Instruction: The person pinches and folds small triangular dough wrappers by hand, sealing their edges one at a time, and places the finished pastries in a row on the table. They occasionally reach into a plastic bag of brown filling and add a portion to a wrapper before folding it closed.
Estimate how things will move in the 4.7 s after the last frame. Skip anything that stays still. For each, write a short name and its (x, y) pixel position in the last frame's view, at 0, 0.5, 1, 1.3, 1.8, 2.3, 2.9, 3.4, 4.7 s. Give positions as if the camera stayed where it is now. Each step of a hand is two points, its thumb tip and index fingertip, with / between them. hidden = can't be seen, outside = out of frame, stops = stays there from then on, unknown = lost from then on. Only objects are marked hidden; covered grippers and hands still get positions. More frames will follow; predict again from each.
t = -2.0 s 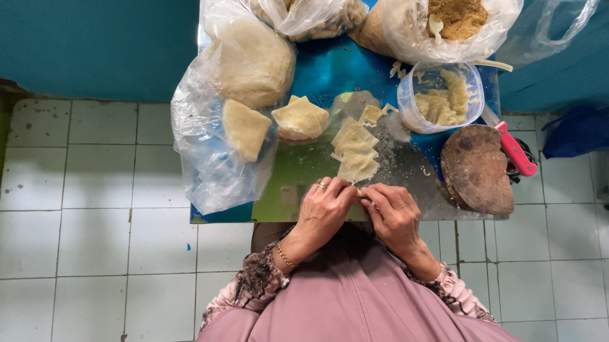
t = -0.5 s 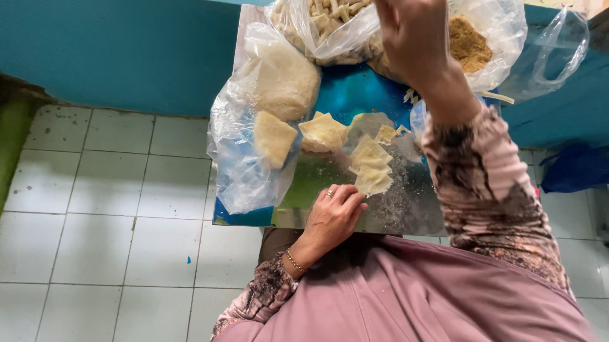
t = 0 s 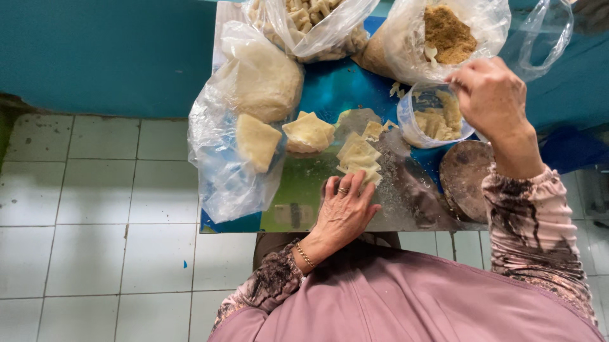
white plastic spoon: (431, 55) (431, 55) (431, 55) (431, 55) (431, 55) (431, 55) (429, 43) (438, 27) (367, 172)
left hand: (377, 209)/(371, 183) (378, 210)/(377, 186) (362, 215)/(364, 195) (362, 215)/(363, 198) (357, 208)/(354, 184) (356, 206)/(353, 184) (358, 206)/(354, 190) (357, 205)/(353, 191) (351, 199)/(357, 178)
right hand: (451, 83)/(451, 87) (434, 148)/(436, 138) (420, 150)/(418, 135) (417, 150)/(417, 136) (383, 175)/(364, 160) (404, 146)/(390, 138) (439, 44)/(439, 48) (450, 20)/(445, 23) (382, 175)/(379, 167)

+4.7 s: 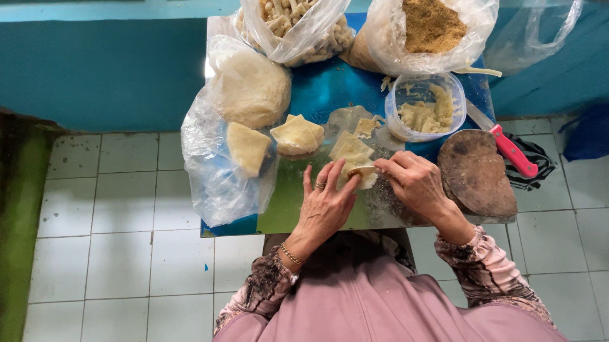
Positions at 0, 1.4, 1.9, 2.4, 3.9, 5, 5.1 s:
white plastic spoon: (364, 169) (428, 24) stops
triangular dough wrapper: (363, 179) (363, 179) (357, 178) (360, 181) (354, 176) (350, 174) (349, 175)
left hand: (352, 197)/(356, 176) (343, 189)/(336, 185) (343, 186)/(340, 185) (349, 193)/(352, 183) (347, 178)/(349, 176) (346, 179)/(345, 177) (346, 185)/(346, 180)
right hand: (382, 172)/(378, 163) (429, 60)/(431, 60) (370, 176)/(374, 172) (369, 189)/(366, 177) (362, 178)/(357, 171) (356, 176)/(356, 172) (356, 179)/(357, 175)

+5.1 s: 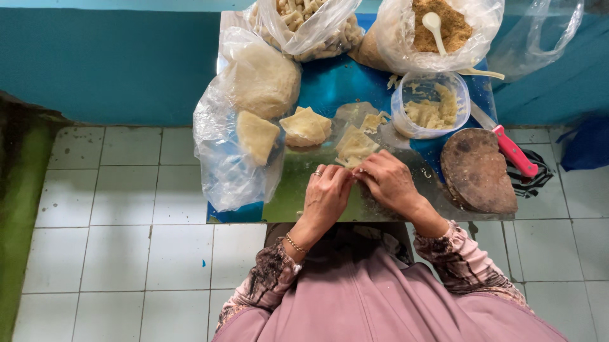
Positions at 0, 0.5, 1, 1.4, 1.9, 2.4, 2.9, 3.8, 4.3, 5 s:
triangular dough wrapper: (353, 169) (354, 173) (355, 176) (354, 171) (359, 186) (359, 191) (361, 187) (361, 184) (361, 180) (363, 175)
left hand: (350, 180)/(349, 176) (350, 187)/(351, 181) (349, 174)/(347, 172) (346, 179)/(351, 175) (353, 192)/(352, 191) (354, 203)/(355, 194) (354, 191)/(353, 191) (355, 192)/(355, 189) (351, 186)/(355, 182) (356, 180)/(360, 175)
right hand: (360, 176)/(361, 172) (359, 179)/(363, 176) (359, 187)/(358, 177) (359, 177)/(362, 173) (362, 194)/(365, 189) (364, 197)/(365, 192) (362, 200)/(364, 191) (362, 191)/(365, 186) (369, 187)/(366, 176) (418, 132)/(422, 128)

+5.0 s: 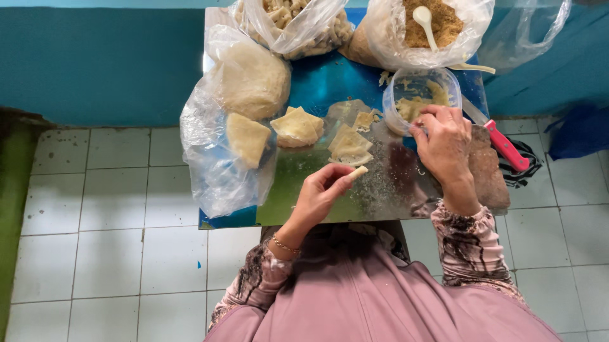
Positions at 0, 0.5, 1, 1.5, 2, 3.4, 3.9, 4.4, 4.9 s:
white plastic spoon: (426, 24) (426, 24) (426, 24) (426, 24) (426, 24) (429, 23) (441, 26) (393, 126) (359, 153)
triangular dough wrapper: (357, 173) (348, 169) (346, 173) (336, 162) hidden hidden hidden hidden hidden
left hand: (350, 178)/(354, 173) (341, 174)/(354, 170) (343, 176)/(350, 173) (334, 165)/(341, 161) outside (344, 185)/(346, 174) (344, 185)/(343, 175) (334, 176)/(336, 161) (337, 175)/(348, 153)
right hand: (410, 128)/(415, 124) (385, 160)/(377, 146) (366, 188)/(349, 171) (375, 186)/(363, 171) (392, 185)/(384, 171) (430, 44)/(442, 31) (465, 17)/(465, 31) (415, 121)/(410, 119) (388, 163)/(377, 150)

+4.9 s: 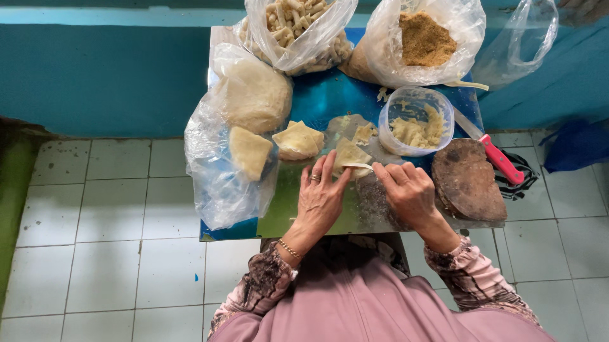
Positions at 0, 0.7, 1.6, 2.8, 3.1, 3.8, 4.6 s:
white plastic spoon: (359, 165) (434, 65) (417, 63) stops
triangular dough wrapper: (354, 168) (354, 168) (350, 170) (346, 166) (348, 182) (347, 189) (348, 189)
left hand: (337, 187)/(347, 165) (330, 180)/(325, 174) (338, 172)/(334, 168) (342, 163)/(339, 163) (346, 188)/(341, 188) (347, 205)/(346, 201) (345, 193)/(343, 192)
right hand: (387, 176)/(376, 162) (461, 84)/(456, 76) (359, 174)/(364, 168) (350, 166)/(352, 162) (353, 192)/(355, 187) (355, 196)/(354, 190) (351, 202)/(350, 191)

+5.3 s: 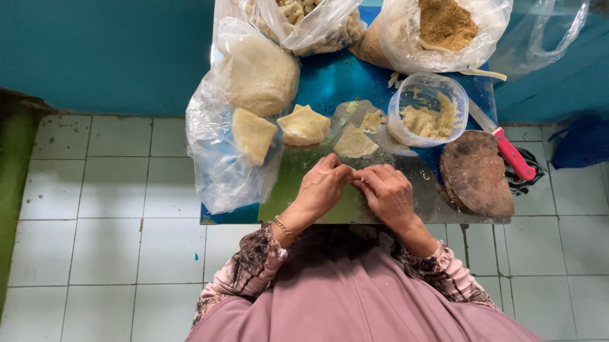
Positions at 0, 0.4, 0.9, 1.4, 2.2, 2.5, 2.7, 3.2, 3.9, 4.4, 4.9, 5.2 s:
triangular dough wrapper: (354, 143) (354, 143) (354, 143) (354, 143) (355, 150) (355, 180) stops
left hand: (348, 178)/(348, 178) (341, 178)/(348, 173) (346, 166)/(344, 165) (341, 166)/(340, 162) (347, 150)/(340, 149) (337, 182)/(333, 179) (336, 183)/(335, 179) (339, 183)/(336, 182) (340, 188)/(341, 184) (342, 192)/(341, 187) (342, 192)/(341, 188) (345, 195)/(343, 192)
right hand: (356, 182)/(358, 177) (358, 183)/(358, 171) (355, 173)/(351, 160) outside (367, 150)/(374, 147) (372, 184)/(373, 176) (417, 152)/(420, 134) (419, 142)/(420, 136) (376, 177)/(355, 158) (390, 185)/(377, 173) (447, 40)/(464, 37) (511, 33)/(532, 40)

